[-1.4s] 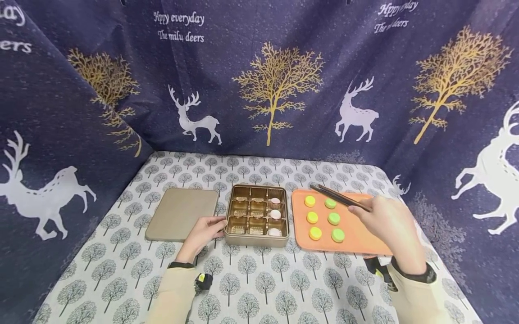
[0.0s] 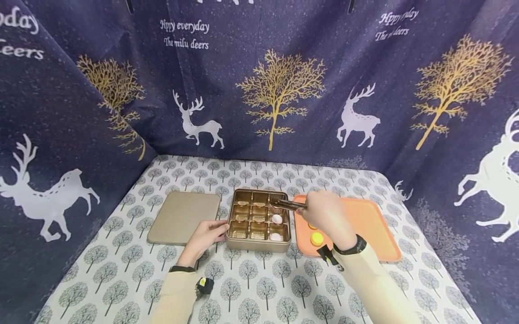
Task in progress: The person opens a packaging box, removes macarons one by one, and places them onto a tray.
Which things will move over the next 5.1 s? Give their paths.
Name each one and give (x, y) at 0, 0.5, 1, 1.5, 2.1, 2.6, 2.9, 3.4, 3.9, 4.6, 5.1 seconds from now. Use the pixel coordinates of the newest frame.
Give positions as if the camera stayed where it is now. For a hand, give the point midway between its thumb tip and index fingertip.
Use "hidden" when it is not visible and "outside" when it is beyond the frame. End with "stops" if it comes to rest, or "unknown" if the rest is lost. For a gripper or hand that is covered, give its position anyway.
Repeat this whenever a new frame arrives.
metal tongs: (289, 205) (284, 204) (279, 205) (282, 203) (292, 199) (306, 198) (319, 198) (343, 204) (356, 208) (367, 211) (368, 212)
pale pink macaron: (277, 205) (277, 205) (277, 206) (278, 204) (281, 198) (293, 197) (305, 196) (328, 200) (342, 203) (354, 208) (355, 210)
right hand: (301, 215) (297, 206) (291, 203) (293, 206) (303, 208) (320, 211) (334, 211) (358, 217) (373, 220) (384, 221) (383, 222)

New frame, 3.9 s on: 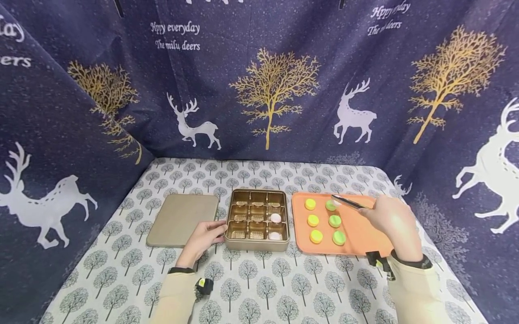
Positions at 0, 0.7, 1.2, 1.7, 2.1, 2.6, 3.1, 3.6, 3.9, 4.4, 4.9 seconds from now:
metal tongs: (352, 204) (364, 207) (365, 208) (364, 208) (364, 204) (355, 201) (337, 203) (315, 205) (307, 209) (291, 218) (281, 218)
pale pink macaron: (337, 200) (350, 205) stops
right hand: (369, 216) (381, 217) (381, 218) (380, 215) (382, 216) (371, 218) (355, 219) (332, 222) (326, 222) (307, 225) (296, 222)

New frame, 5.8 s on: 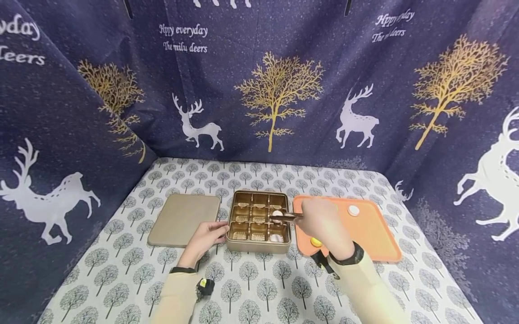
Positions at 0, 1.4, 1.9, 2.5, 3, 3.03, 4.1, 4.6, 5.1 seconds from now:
metal tongs: (286, 217) (339, 208) (369, 216) (376, 229) (375, 231) (375, 231) (364, 218) (333, 216) (311, 225)
pale pink macaron: (277, 215) (320, 198) (350, 205) (360, 222) (360, 226) stops
right hand: (301, 222) (354, 228) (382, 236) (393, 244) (390, 244) (390, 244) (377, 236) (344, 233) (324, 241)

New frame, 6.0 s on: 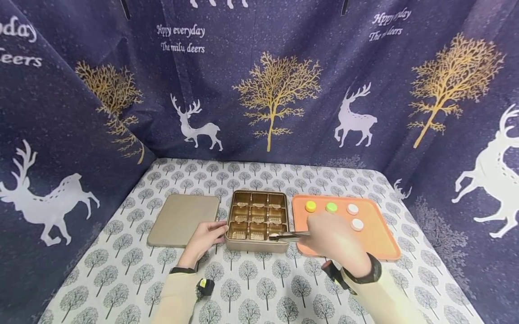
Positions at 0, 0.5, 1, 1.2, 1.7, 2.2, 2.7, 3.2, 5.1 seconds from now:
metal tongs: (290, 236) (284, 235) (293, 227) (296, 219) (318, 216) (348, 215) (372, 224) (383, 232) (403, 237)
pale pink macaron: (275, 237) (274, 237) (275, 229) (272, 217) (290, 208) (320, 203) (345, 212) (358, 221) (362, 243)
right hand: (306, 240) (298, 234) (311, 236) (316, 232) (334, 233) (358, 230) (386, 242) (399, 250) (415, 251)

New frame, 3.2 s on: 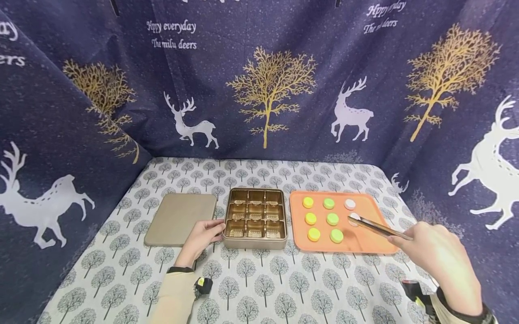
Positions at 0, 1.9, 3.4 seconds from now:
metal tongs: (379, 228) (399, 232) hidden
pale pink macaron: (354, 217) (359, 238) (359, 238)
right hand: (395, 245) (412, 246) unknown

